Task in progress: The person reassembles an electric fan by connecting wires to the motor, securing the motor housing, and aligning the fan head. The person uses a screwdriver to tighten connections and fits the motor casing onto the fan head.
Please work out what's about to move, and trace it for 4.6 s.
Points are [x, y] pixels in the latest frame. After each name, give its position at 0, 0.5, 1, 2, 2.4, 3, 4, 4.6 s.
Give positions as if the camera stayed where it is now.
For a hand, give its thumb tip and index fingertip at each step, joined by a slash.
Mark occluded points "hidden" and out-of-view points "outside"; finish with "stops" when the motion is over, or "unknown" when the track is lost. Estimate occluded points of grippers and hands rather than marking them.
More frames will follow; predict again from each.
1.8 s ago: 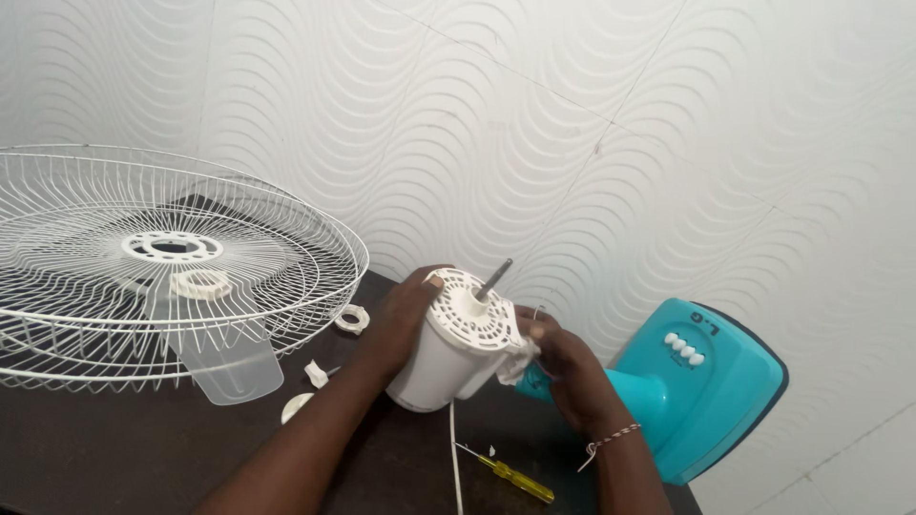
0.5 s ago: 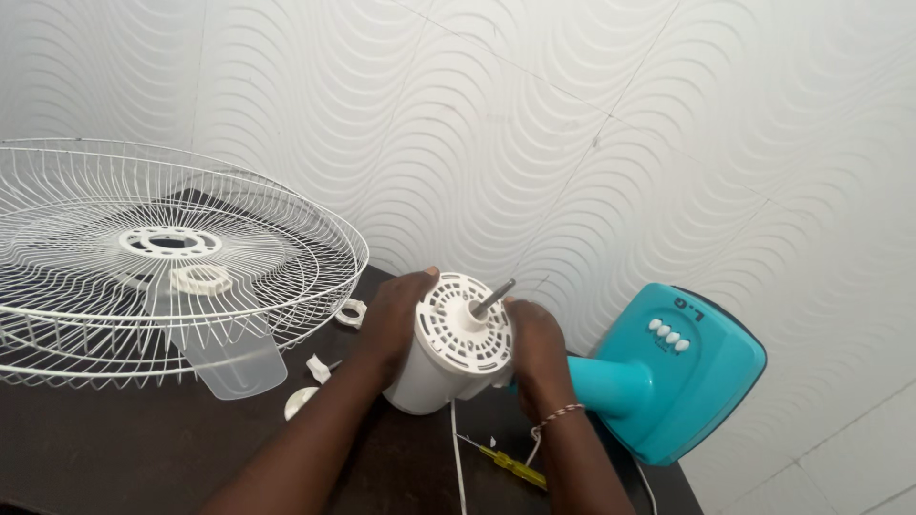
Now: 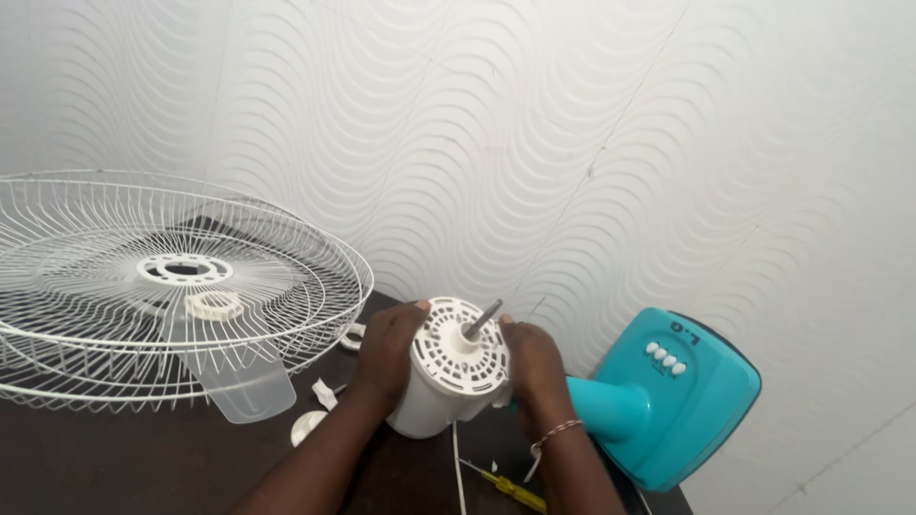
teal fan base with neck: [660, 398] [660, 393] [662, 394] [657, 387] [646, 386] [643, 384] [656, 391] [654, 382]
left hand: [422, 309]/[438, 329] [409, 304]/[431, 316] [412, 302]/[446, 298] [421, 296]/[442, 310] [414, 315]/[449, 319] [388, 323]/[427, 330] [385, 317]/[413, 318] [421, 285]/[448, 320]
right hand: [507, 317]/[492, 343] [508, 336]/[497, 325] [509, 338]/[502, 331] [519, 337]/[502, 337] [504, 335]/[493, 344] [514, 337]/[499, 334] [489, 336]/[499, 349] [497, 316]/[497, 335]

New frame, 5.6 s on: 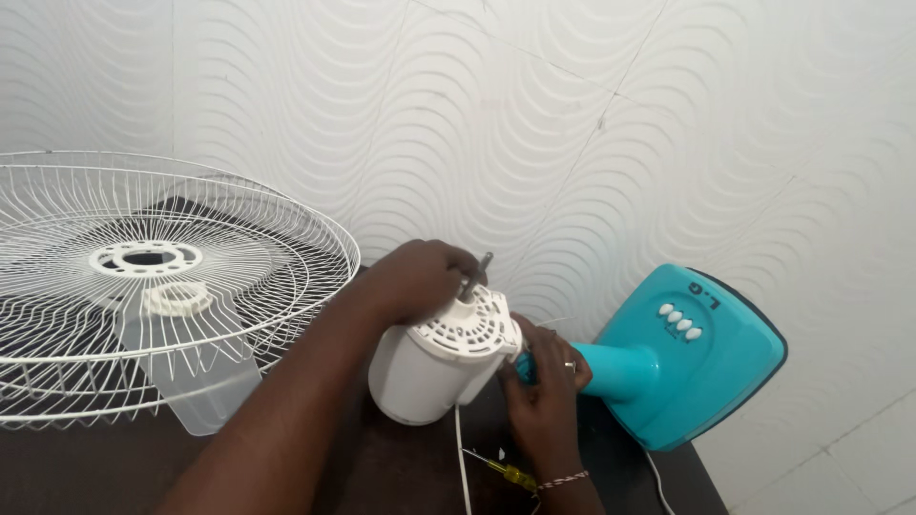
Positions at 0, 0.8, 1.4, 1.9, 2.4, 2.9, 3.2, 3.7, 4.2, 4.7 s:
white fan motor housing: [441, 355] [438, 362] [437, 367] [421, 395] [416, 385] [416, 384] [428, 381] [435, 382] [442, 369] [442, 375]
teal fan base with neck: [670, 360] [701, 385] [712, 393] [709, 389] [716, 402] [706, 402] [692, 390] [713, 399] [730, 411] [766, 429]
left hand: [459, 285]/[477, 292] [492, 307]/[479, 308] [496, 320]/[493, 316] [479, 363]/[480, 349] [462, 367]/[463, 353] [438, 410]/[432, 319] [438, 408]/[418, 309] [429, 442]/[407, 316] [429, 420]/[405, 317] [432, 389]/[396, 315]
right hand: [501, 365]/[513, 322] [499, 384]/[516, 336] [495, 378]/[516, 334] [489, 392]/[498, 347] [482, 422]/[491, 364] [476, 458]/[485, 380] [441, 460]/[486, 357] [451, 456]/[494, 357] [462, 439]/[504, 357] [452, 436]/[505, 363]

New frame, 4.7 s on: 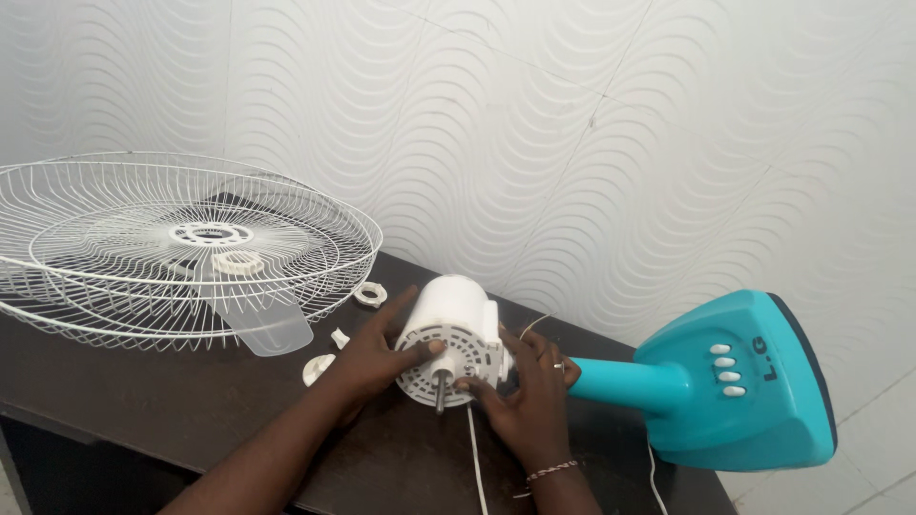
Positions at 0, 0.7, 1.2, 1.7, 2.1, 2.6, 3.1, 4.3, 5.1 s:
teal fan base with neck: [713, 383] [705, 379] [703, 378] [708, 376] [708, 410] [710, 413] [709, 418] [695, 405] [692, 404]
yellow screwdriver: [512, 420] [512, 420] [512, 420] [512, 420] [512, 420] [539, 445] hidden hidden hidden
left hand: [440, 348]/[413, 294] [444, 338]/[423, 294] [442, 333]/[420, 292] [441, 333]/[420, 294] [441, 336]/[424, 296] [447, 333]/[428, 293] [445, 332]/[427, 295] [430, 315]/[417, 306] [422, 316]/[410, 310]
right hand: [456, 390]/[501, 331] [547, 348]/[557, 332] [646, 367]/[604, 395] [619, 353]/[603, 372] [616, 358]/[604, 368] [602, 355]/[561, 415] [507, 384]/[550, 358] [478, 393]/[503, 344] [473, 391]/[498, 340]

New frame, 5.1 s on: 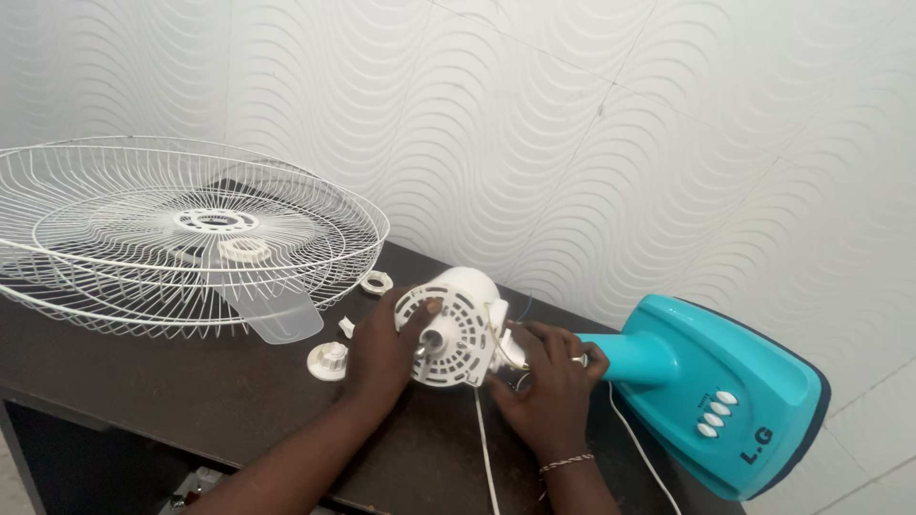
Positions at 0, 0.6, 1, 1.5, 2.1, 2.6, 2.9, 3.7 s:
white fan motor housing: [451, 329] [473, 316] [478, 316] [481, 311] [480, 314] [480, 315] [481, 311] [487, 307]
left hand: [436, 304]/[421, 298] [453, 335]/[434, 261] [470, 376]/[442, 264] [475, 354]/[447, 264] [475, 349]/[460, 254] [465, 346]/[454, 260] [470, 297]/[455, 250] [468, 296]/[454, 251]
right hand: [485, 378]/[511, 328] [505, 363]/[541, 325] [512, 361]/[545, 326] [502, 352]/[551, 310] [510, 346]/[542, 309] [511, 341]/[542, 306] [512, 338]/[540, 303] [519, 327]/[542, 304]

